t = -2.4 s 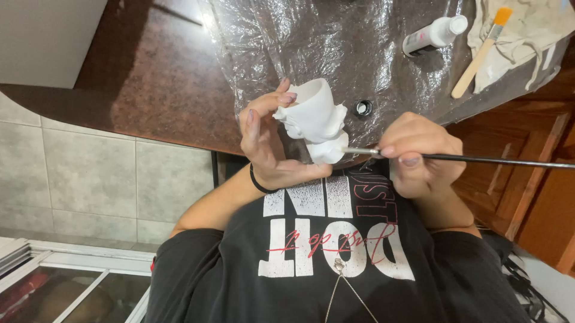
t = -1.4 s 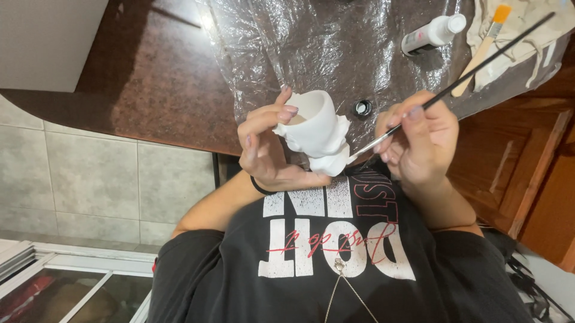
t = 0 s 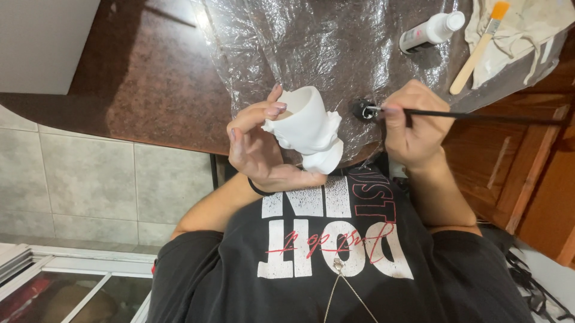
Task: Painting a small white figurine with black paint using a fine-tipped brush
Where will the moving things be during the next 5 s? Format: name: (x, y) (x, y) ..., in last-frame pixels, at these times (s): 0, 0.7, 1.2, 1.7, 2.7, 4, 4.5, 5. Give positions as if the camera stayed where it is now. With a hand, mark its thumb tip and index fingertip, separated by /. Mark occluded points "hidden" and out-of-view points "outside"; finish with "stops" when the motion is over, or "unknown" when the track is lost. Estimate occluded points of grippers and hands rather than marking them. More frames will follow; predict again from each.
white figurine planter: (307, 129) (314, 135) (316, 139) (314, 138) (308, 136) (313, 138) (314, 140) (313, 143)
long black-handled paintbrush: (472, 117) (460, 94) (465, 88) (468, 108) (461, 188) (461, 184) (460, 165) (461, 155)
left hand: (331, 179)/(235, 134) (333, 183)/(240, 148) (333, 186)/(240, 152) (334, 184)/(239, 152) (330, 189)/(230, 137) (332, 189)/(239, 142) (331, 191)/(239, 143) (333, 188)/(234, 149)
right hand: (391, 105)/(385, 110) (417, 109)/(403, 122) (415, 106)/(398, 121) (411, 124)/(397, 134) (434, 183)/(405, 177) (424, 179)/(394, 171) (423, 158)/(393, 160) (422, 151)/(398, 157)

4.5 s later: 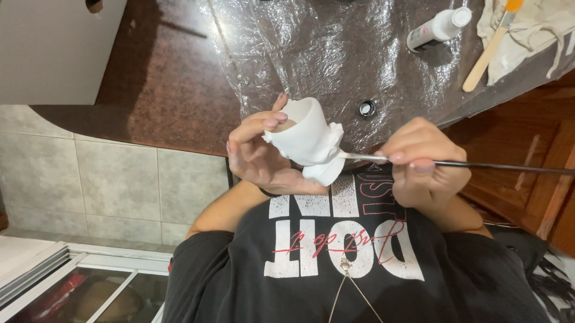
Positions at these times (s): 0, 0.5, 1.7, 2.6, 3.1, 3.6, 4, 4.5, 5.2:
white figurine planter: (307, 140) (306, 143) (309, 147) (309, 146) (308, 145) (308, 145) (304, 146) (316, 133) (338, 138)
long black-handled paintbrush: (460, 164) (462, 153) (460, 103) (460, 126) (460, 149) (462, 149) (462, 115) (385, 122) (386, 124)
left hand: (328, 191)/(230, 145) (331, 187)/(226, 151) (328, 195)/(228, 158) (331, 195)/(229, 155) (328, 193)/(229, 157) (331, 190)/(229, 154) (334, 189)/(222, 155) (333, 194)/(241, 118) (352, 163)/(336, 126)
right hand: (420, 157)/(391, 159) (420, 149)/(397, 156) (417, 115)/(403, 126) (407, 128)/(390, 137) (405, 152)/(385, 152) (412, 158)/(392, 157) (403, 137)/(386, 145) (333, 159)/(378, 97) (341, 162)/(367, 95)

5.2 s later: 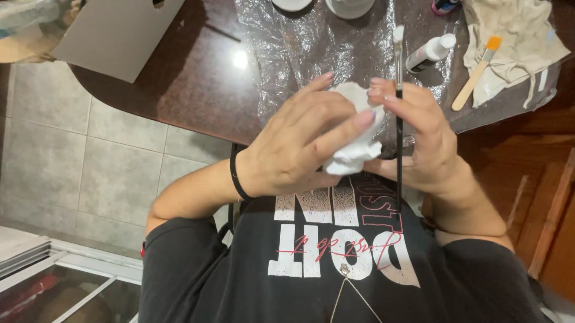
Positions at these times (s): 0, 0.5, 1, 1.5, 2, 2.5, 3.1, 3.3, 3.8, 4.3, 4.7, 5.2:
white figurine planter: (358, 135) (330, 113) (326, 101) (324, 99) (320, 102) (318, 98) stops
long black-handled paintbrush: (399, 126) (485, 152) (460, 128) (461, 121) (453, 173) (423, 184) (426, 178) (429, 177) (444, 166) (448, 153) (445, 159) (431, 178)
left hand: (364, 161)/(366, 116) (341, 150)/(280, 74) (337, 130)/(291, 95) (339, 130)/(290, 94) (339, 131)/(288, 89) (332, 125)/(300, 96) (335, 131)/(298, 98) (339, 129)/(287, 88) (340, 130)/(283, 87) (338, 127)/(267, 82) stops
right hand: (354, 160)/(387, 99) (482, 163)/(489, 147) (396, 118)/(389, 117) (397, 114)/(390, 115) (417, 164)/(398, 154) (377, 155)/(371, 145) (375, 151)/(366, 142) (375, 149)/(367, 141) (399, 149)/(383, 141) (402, 138)/(386, 139) (402, 146)/(386, 143) (398, 162)/(381, 149)

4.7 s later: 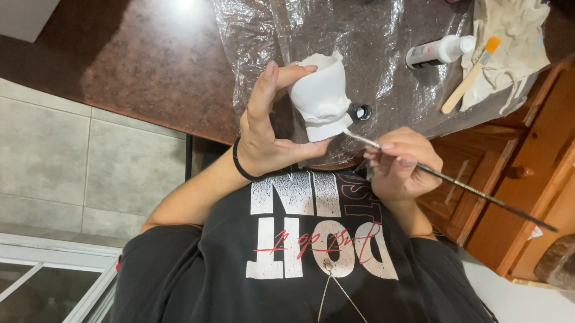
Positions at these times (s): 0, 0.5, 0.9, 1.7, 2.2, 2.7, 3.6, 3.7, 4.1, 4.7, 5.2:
long black-handled paintbrush: (449, 179) (436, 201) (443, 193) (464, 169) (457, 118) (449, 192) (459, 174) (457, 171) (460, 183) (451, 196) (450, 199)
left hand: (336, 129)/(269, 69) (337, 128)/(268, 69) (334, 127)/(272, 74) (339, 132)/(268, 61) (338, 138)/(267, 46) (338, 136)/(268, 46) (338, 133)/(274, 63) (338, 132)/(271, 60) (336, 135)/(269, 57) (338, 130)/(296, 88) (336, 124)/(310, 103)
right hand: (405, 160)/(386, 152) (404, 180)/(383, 160) (404, 168)/(387, 151) (436, 148)/(416, 151) (415, 114)/(389, 116) (419, 172)/(395, 167) (422, 156)/(397, 149) (410, 152)/(385, 140) (419, 163)/(396, 156) (408, 173)/(382, 155) (395, 170)/(381, 155)

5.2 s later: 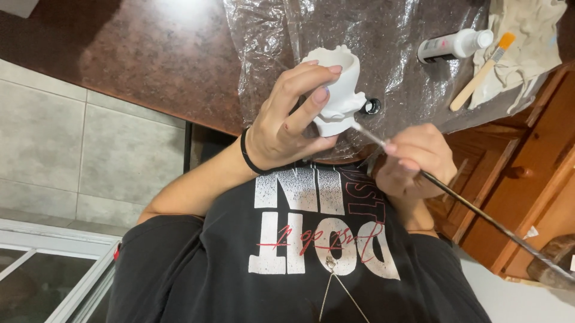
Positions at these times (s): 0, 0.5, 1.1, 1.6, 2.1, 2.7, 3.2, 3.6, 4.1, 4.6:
white figurine planter: (340, 92) (338, 94) (331, 86) (319, 69) (325, 68) (322, 68) (326, 69) stops
long black-handled paintbrush: (461, 200) (438, 208) (467, 205) (457, 156) (427, 189) (411, 181) (427, 175) (448, 98) (450, 109) (450, 151)
left hand: (346, 118)/(324, 95) (343, 128)/(341, 110) (346, 100)/(359, 97) (326, 87)/(346, 50) (329, 103)/(350, 100) (335, 100)/(355, 112) (340, 104)/(355, 118) (327, 93)/(332, 100) (325, 93)/(338, 99) (324, 94)/(338, 93)
right hand: (405, 168)/(391, 152) (388, 165)/(378, 149) (428, 177)/(408, 161) (406, 137)/(396, 131) (377, 148)/(367, 137) (361, 142)/(354, 133) (367, 141)/(356, 136) (395, 97)/(392, 100) (379, 103)/(379, 101) (392, 124)/(390, 124)

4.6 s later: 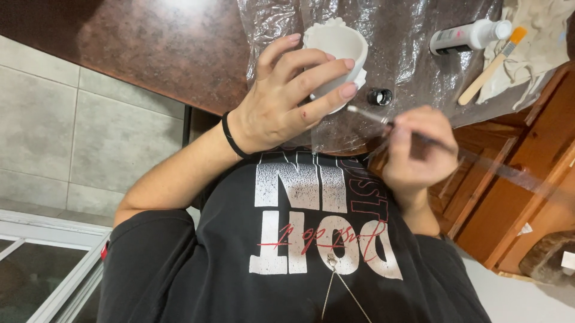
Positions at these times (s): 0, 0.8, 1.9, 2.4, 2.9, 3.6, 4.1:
white figurine planter: (341, 59) (341, 62) (339, 67) (339, 66) (334, 71) (342, 74) (343, 75)
long black-handled paintbrush: (463, 153) (408, 172) (402, 185) (424, 182) (448, 163) (444, 159) (460, 157)
left hand: (334, 89)/(351, 89) (331, 97)/(341, 76) (327, 84)/(353, 77) (328, 95)/(348, 75) (330, 82)/(358, 81) (355, 91)/(385, 95) (354, 87)/(381, 98)
right hand: (403, 124)/(400, 123) (377, 135)/(370, 131) (364, 144)/(357, 138) (382, 140)/(367, 140) (407, 133)/(403, 128) (384, 121)/(376, 118) (394, 125)/(385, 124)

